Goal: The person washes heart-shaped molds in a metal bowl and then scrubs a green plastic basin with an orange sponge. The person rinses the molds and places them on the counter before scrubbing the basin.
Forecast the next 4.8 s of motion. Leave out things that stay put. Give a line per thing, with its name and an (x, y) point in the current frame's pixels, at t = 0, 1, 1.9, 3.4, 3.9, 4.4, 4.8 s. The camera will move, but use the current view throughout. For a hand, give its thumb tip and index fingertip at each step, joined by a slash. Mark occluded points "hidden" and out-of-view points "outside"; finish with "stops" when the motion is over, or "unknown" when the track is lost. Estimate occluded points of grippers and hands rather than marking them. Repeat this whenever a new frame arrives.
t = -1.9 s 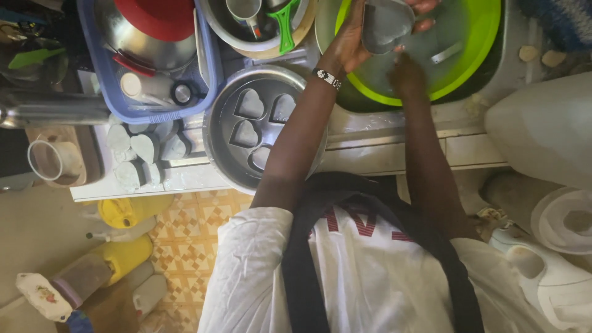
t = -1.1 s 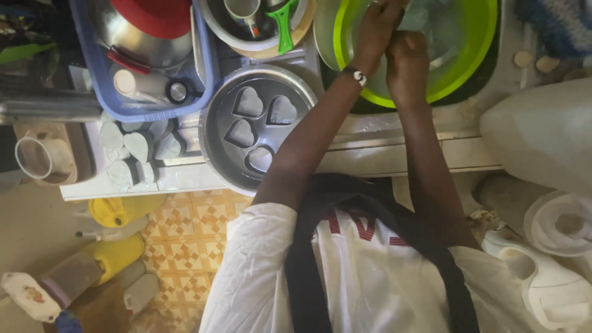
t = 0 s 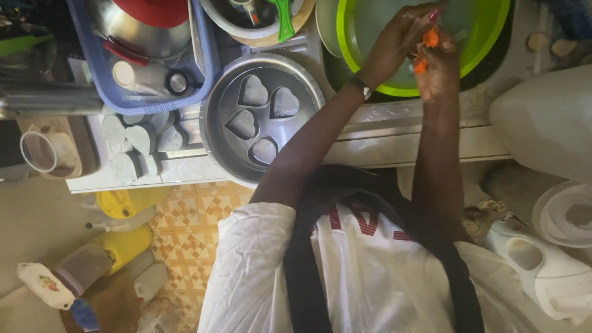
orange sponge: (426, 48) (430, 37) hidden (393, 7) (403, 36) (411, 57) (404, 27)
heart-shaped metal mold: (426, 22) hidden (287, 118) (287, 118) hidden hidden hidden
heart-shaped metal mold: hidden hidden (399, 30) (391, 40) (393, 30) (396, 20) (386, 32)
left hand: (426, 22)/(437, 8) (332, 79)/(336, 62) (392, 5)/(409, 15) (388, 7)/(400, 18) (402, 32)/(419, 11) outside (380, 3)/(393, 26)
right hand: (414, 46)/(419, 33) (423, 43)/(423, 43) (400, 43)/(391, 43) (397, 25)/(396, 28) (400, 38)/(395, 38) (412, 61)/(409, 63) (405, 30)/(407, 26)

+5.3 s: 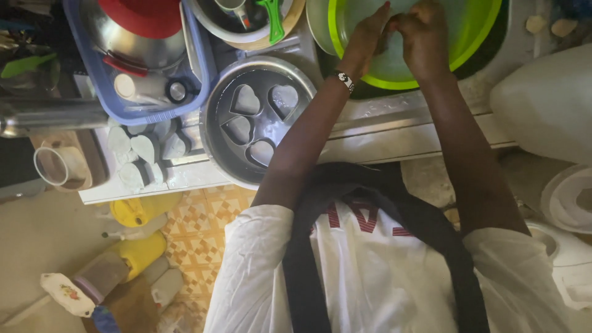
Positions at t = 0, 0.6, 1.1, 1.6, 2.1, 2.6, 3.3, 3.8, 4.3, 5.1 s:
orange sponge: (396, 39) (397, 60) (412, 41) (408, 46) (404, 51) (389, 38) (413, 19) (428, 39) (448, 21) (425, 24)
heart-shaped metal mold: (387, 33) (410, 19) (406, 24) (372, 19) (395, 20) (396, 6) (396, 31) (354, 51) (308, 74) (279, 93)
left hand: (387, 2)/(380, 29) (411, 13)/outside (413, 14)/(417, 11) outside (397, 24)/outside (396, 5)/(400, 10) (393, 3)/outside outside/(430, 13) (324, 77)/(313, 64) (395, 5)/(401, 14)
right hand: (390, 25)/(414, 39) (396, 42)/(391, 46) (418, 35)/(415, 27) (385, 64)/(392, 73) (398, 26)/(405, 16) (394, 46)/(386, 42) (418, 21)/(414, 18) (425, 35)/(434, 17) (450, 32)/(456, 18) (430, 9)/(441, 6)

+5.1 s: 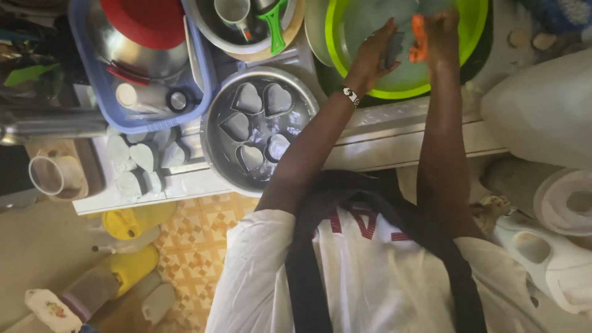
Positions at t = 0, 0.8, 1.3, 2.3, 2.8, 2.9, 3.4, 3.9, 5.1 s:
orange sponge: (418, 39) hidden hidden hidden hidden hidden (427, 39) (446, 33) (424, 4)
heart-shaped metal mold: (394, 48) (379, 47) (375, 53) (375, 18) (399, 16) (404, 16) (431, 14) (372, 14) (278, 128)
left hand: (391, 21)/(396, 30) (383, 16)/(394, 12) (392, 37)/(390, 30) outside (389, 38)/(385, 1) (391, 21)/(391, 12) (437, 10)/(440, 2) (380, 36)/(392, 8) (408, 3)/(416, 10)
right hand: (422, 25)/(433, 23) (382, 33)/(381, 37) (387, 32)/(386, 38) (389, 77)/(400, 66) (390, 36)/(391, 39) (389, 39)/(385, 41) (436, 22)/(436, 15) (450, 34)/(448, 46) (415, 11)/(414, 1)

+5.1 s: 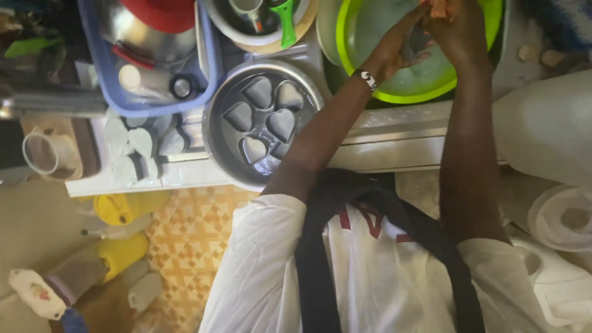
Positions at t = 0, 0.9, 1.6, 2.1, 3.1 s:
heart-shaped metal mold: (418, 39) (418, 25) (450, 21) hidden hidden
left hand: (422, 7)/(429, 15) (418, 22)/(422, 14) (459, 15)/outside (404, 23)/outside (410, 15)/(406, 32)
right hand: (429, 15)/(428, 5) (418, 36)/(415, 27) (453, 8)/(453, 15) (402, 46)/(399, 47) (398, 48)/(387, 54)

